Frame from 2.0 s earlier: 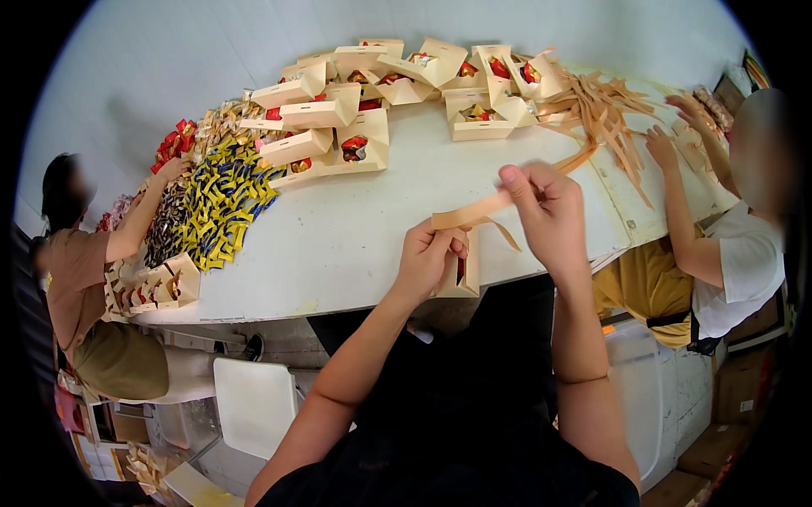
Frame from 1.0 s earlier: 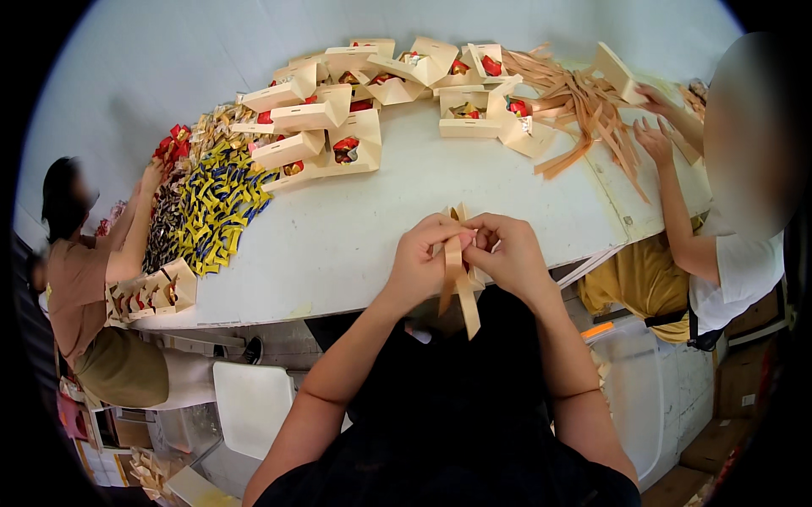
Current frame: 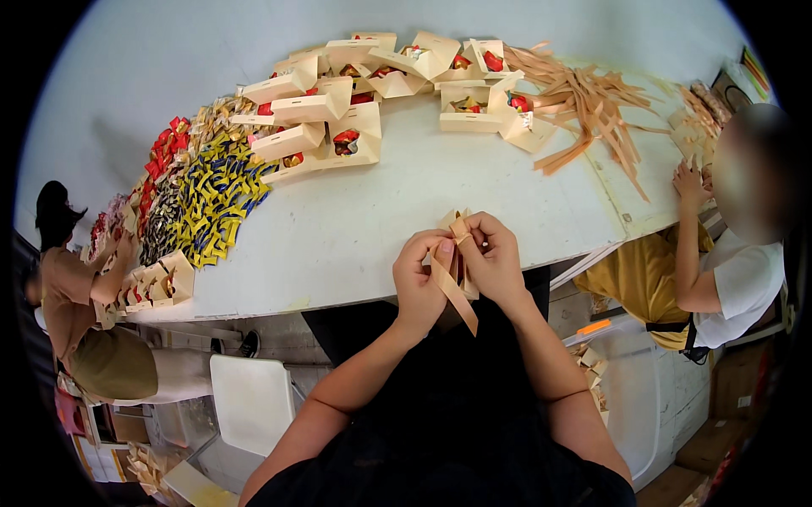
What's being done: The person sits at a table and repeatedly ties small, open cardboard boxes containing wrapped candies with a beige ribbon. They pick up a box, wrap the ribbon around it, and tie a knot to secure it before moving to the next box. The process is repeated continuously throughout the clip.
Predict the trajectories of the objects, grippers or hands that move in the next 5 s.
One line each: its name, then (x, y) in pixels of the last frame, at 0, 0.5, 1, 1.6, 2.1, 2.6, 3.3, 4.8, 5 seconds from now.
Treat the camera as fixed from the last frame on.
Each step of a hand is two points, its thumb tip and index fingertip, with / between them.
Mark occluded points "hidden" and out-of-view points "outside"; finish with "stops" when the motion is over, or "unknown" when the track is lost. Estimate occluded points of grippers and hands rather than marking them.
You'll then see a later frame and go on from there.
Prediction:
beige satin ribbon: (457, 238) (452, 240) (459, 237) (459, 240) (457, 240) (478, 235) (471, 252) hidden hidden
beige cardboard candy box: (282, 80) (282, 80) (282, 80) (282, 80) (282, 80) (282, 80) (282, 80) (289, 77) (292, 66)
left hand: (448, 242)/(452, 241) (422, 240)/(446, 238) (395, 238)/(413, 259) (437, 258)/(437, 245) (446, 241)/(454, 233) (467, 249)/(468, 236) (463, 249)/(459, 232) (261, 100)/(262, 98) (264, 106)/(264, 99)
right hand: (456, 234)/(457, 236) (493, 222)/(479, 224) (518, 204)/(512, 209) (475, 245)/(479, 229) (469, 242)/(474, 242) (478, 215)/(486, 236) (470, 260)/(470, 252) (601, 363)/(607, 337) (596, 356)/(600, 332)

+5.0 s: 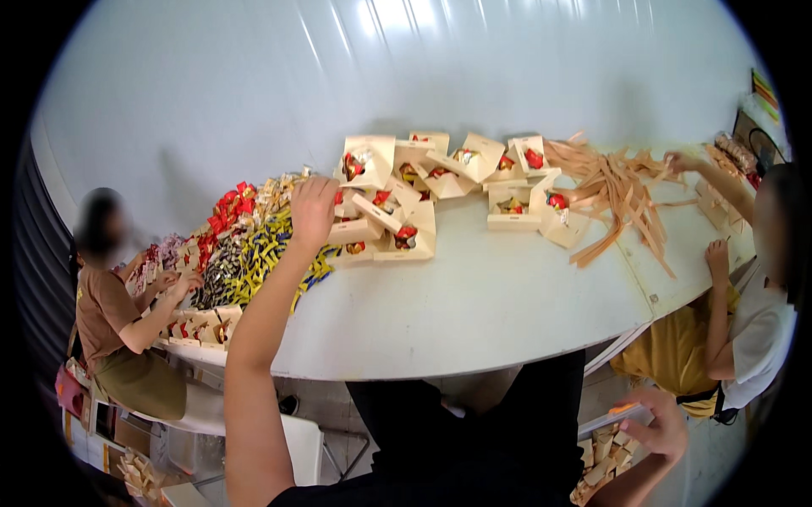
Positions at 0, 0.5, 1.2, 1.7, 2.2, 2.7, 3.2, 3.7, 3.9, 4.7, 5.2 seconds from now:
beige cardboard candy box: (364, 162) (505, 345) (504, 350) (504, 347) (492, 343) (494, 341) (493, 342) (489, 343) (487, 342) (489, 331) (489, 330)
beige satin ribbon: hidden hidden hidden hidden hidden hidden (601, 249) (600, 244) (601, 248) (567, 318) (568, 332)
left hand: (336, 193)/(336, 186) (449, 371)/(469, 360) (491, 357)/(491, 353) (491, 354)/(493, 348) (486, 341)/(490, 325) (487, 345)/(492, 324) (491, 343)/(493, 323) (494, 341)/(495, 322) (494, 342)/(495, 322) (493, 342)/(489, 323) (487, 348)/(489, 327)
right hand: (618, 428)/(623, 406) (538, 290)/(531, 285) (506, 342)/(501, 330) (503, 345)/(508, 329) (510, 344)/(507, 327) (552, 280)/(552, 269) (589, 234)/(590, 232) (586, 254)/(586, 250) (601, 223)/(602, 225) (509, 341)/(511, 352) (496, 340)/(498, 353)

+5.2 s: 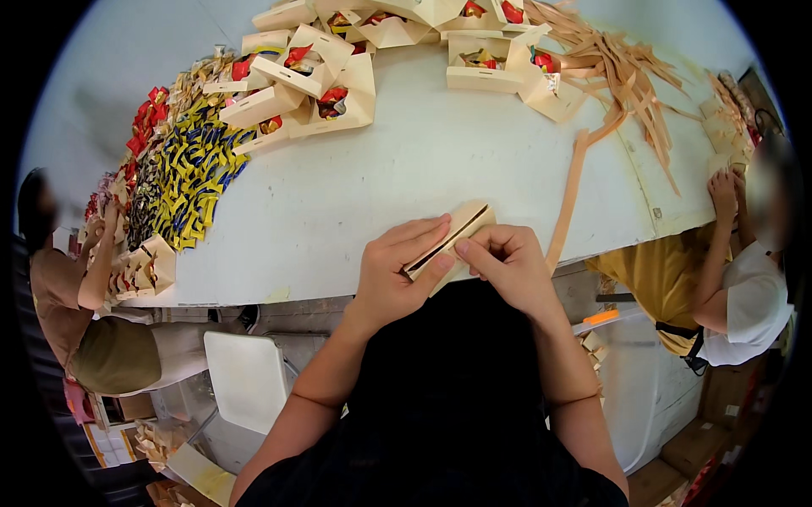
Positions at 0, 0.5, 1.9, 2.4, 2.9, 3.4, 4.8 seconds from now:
beige cardboard candy box: (449, 245) (454, 244) (456, 236) (450, 233) (462, 231) (460, 228) (480, 234)
beige satin ribbon: (558, 241) (563, 255) (434, 224) (438, 209) (465, 201) (449, 173) (468, 214)
left hand: (447, 255)/(449, 224) (437, 252)/(444, 227) (315, 194)/(321, 193) (432, 198)/(443, 209) (460, 180)/(467, 166) (456, 177)/(476, 192) (458, 208)/(473, 178)
right hand: (460, 244)/(463, 260) (461, 244)/(466, 261) (447, 242)/(476, 244) (448, 228)/(469, 231) (476, 204)/(485, 216) (496, 134)/(501, 162) (481, 196)/(477, 201)

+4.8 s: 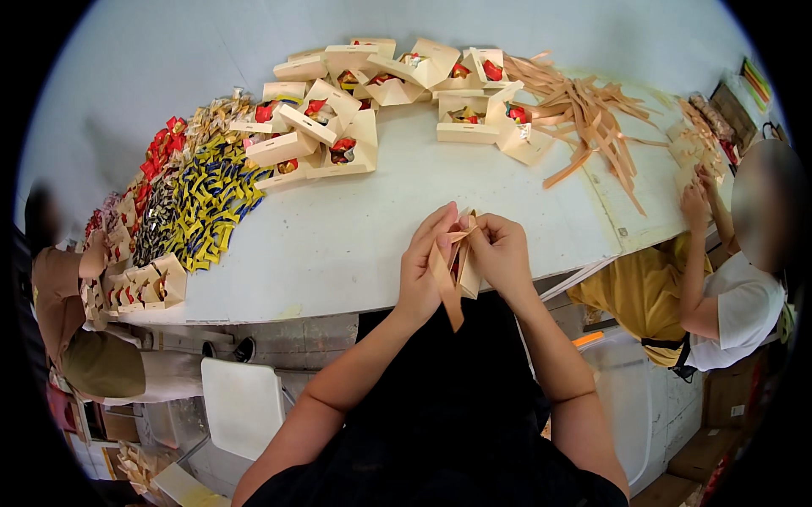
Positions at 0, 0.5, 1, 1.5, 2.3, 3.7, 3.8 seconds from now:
left hand: (446, 236)/(458, 213) (407, 229)/(435, 230) (355, 235)/(309, 220) (447, 272)/(443, 272) (452, 235)/(458, 224) (454, 247)/(457, 246) (452, 247)/(456, 246)
right hand: (465, 228)/(462, 233) (534, 219)/(519, 229) (531, 244)/(569, 229) (473, 244)/(477, 245) (461, 238)/(477, 243) (459, 248)/(461, 241) (458, 249)/(460, 242)

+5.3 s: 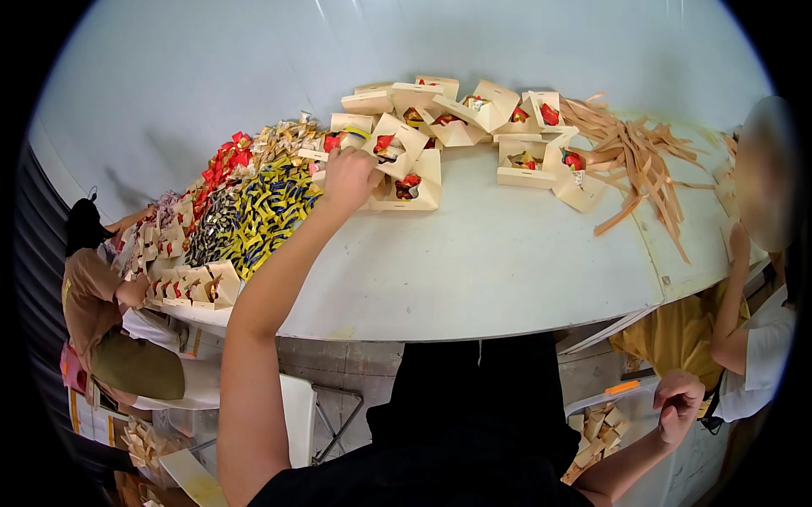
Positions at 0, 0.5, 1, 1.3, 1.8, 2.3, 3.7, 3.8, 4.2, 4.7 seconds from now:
beige cardboard candy box: (391, 147) (481, 248) (501, 301) (504, 311) (504, 312) (501, 311) (485, 293) (487, 291) stops
beige satin ribbon: hidden hidden hidden hidden hidden hidden (640, 253) (596, 268) (583, 326) (522, 309)
left hand: (368, 173)/(372, 168) (426, 284)/(452, 274) (483, 331)/(490, 327) (490, 322)/(493, 319) (491, 313)/(498, 301) (495, 317)/(500, 289) (487, 300)/(481, 279) (488, 298)/(481, 277) (484, 297)/(474, 289) (484, 298)/(473, 288)
right hand: (664, 414)/(663, 395) (617, 319)/(612, 315) (522, 280)/(522, 276) (515, 301)/(518, 292) (505, 307)/(505, 292) (522, 297)/(518, 284) (649, 188)/(640, 211) (558, 281)/(553, 289) (507, 293)/(505, 304) (499, 289)/(499, 300)

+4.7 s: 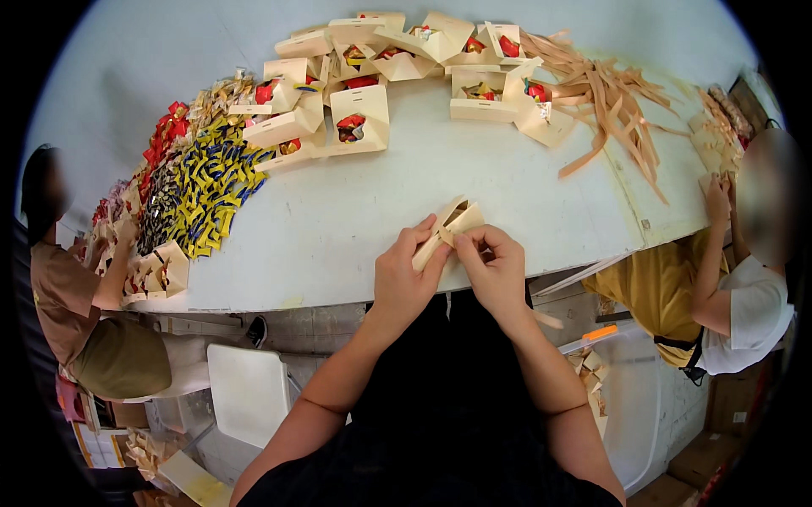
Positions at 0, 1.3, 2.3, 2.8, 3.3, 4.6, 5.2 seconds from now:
beige cardboard candy box: (448, 234) (444, 240) (457, 250) (472, 250) (463, 272) (487, 260) (474, 267)
beige satin ribbon: (488, 257) (459, 244) (435, 230) (453, 199) (475, 190) (492, 208) (495, 234)
left hand: (445, 247)/(431, 237) (442, 251)/(438, 236) (410, 250)/(410, 264) (443, 195)/(451, 194) (472, 202)/(487, 198) (488, 212)/(501, 213) (485, 218)/(490, 234)
right hand: (461, 236)/(462, 248) (457, 235)/(459, 243) (471, 231)/(487, 242) (481, 224)/(495, 234) (468, 252)/(477, 246) (510, 190)/(512, 206) (532, 233)/(513, 235)

